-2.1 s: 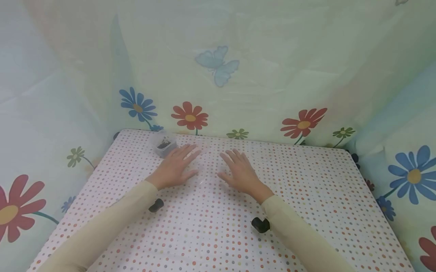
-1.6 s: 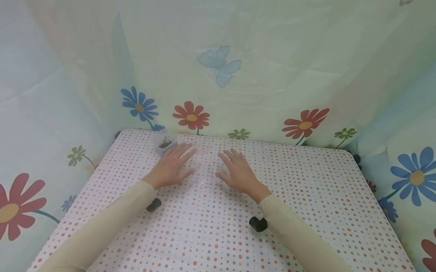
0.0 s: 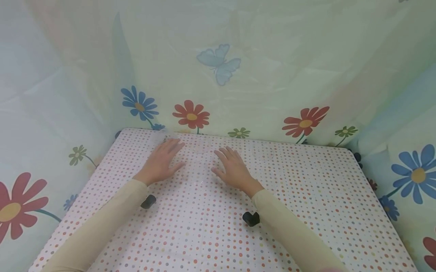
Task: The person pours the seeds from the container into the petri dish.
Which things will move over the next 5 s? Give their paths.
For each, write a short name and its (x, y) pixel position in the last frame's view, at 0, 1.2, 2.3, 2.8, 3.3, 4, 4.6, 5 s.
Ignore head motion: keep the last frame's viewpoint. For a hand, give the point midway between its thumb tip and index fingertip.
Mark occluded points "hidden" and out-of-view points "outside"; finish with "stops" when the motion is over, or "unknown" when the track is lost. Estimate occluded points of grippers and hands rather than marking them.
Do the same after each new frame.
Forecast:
left hand: (193, 154) (186, 150) (181, 143) (179, 141) (177, 140) (173, 139) stops

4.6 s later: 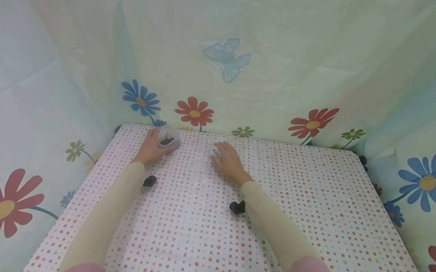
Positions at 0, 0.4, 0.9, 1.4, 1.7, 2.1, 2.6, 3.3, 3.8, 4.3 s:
small clear plastic seed container: (168, 139) (169, 139) (169, 140) (169, 140) (169, 140) (170, 139) (169, 139) (173, 138) (177, 136) (181, 133)
left hand: (175, 136) (175, 136) (175, 137) (176, 137) (176, 137) (176, 137) (176, 137) (181, 135) (185, 132) (189, 131)

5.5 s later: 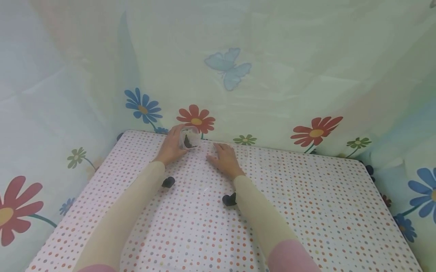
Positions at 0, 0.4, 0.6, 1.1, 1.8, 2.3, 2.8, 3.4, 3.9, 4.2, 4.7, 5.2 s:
left hand: (196, 137) (197, 137) (198, 138) (200, 137) (203, 136) (205, 136) (206, 137) (209, 138) stops

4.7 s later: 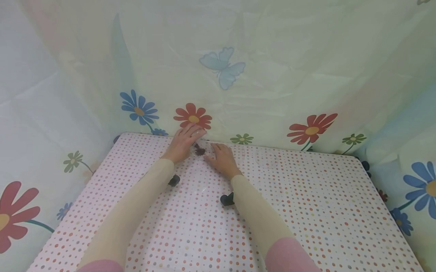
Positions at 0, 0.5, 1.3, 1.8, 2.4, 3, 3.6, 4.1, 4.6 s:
small clear plastic seed container: (195, 139) (195, 139) (197, 139) (196, 139) (199, 139) (210, 139) (214, 139) (217, 140) (219, 140)
left hand: (208, 138) (207, 139) (205, 138) (202, 136) (205, 136) (216, 137) (221, 137) (225, 137) (227, 138)

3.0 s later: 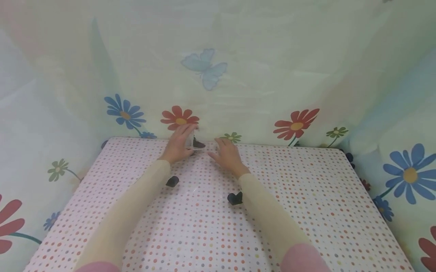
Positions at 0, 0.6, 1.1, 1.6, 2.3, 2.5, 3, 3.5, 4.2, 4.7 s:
small clear plastic seed container: (198, 139) (203, 139) (206, 140) (207, 140) (208, 140) (207, 140) (207, 141) (207, 141) (209, 140) (211, 141)
left hand: (204, 137) (209, 137) (213, 137) (215, 138) (217, 138) (217, 138) (217, 139) (217, 139) (218, 139) (222, 139)
right hand: (221, 145) (227, 146) (232, 148) (236, 148) (240, 149) (240, 150) (240, 152) (238, 153) unknown

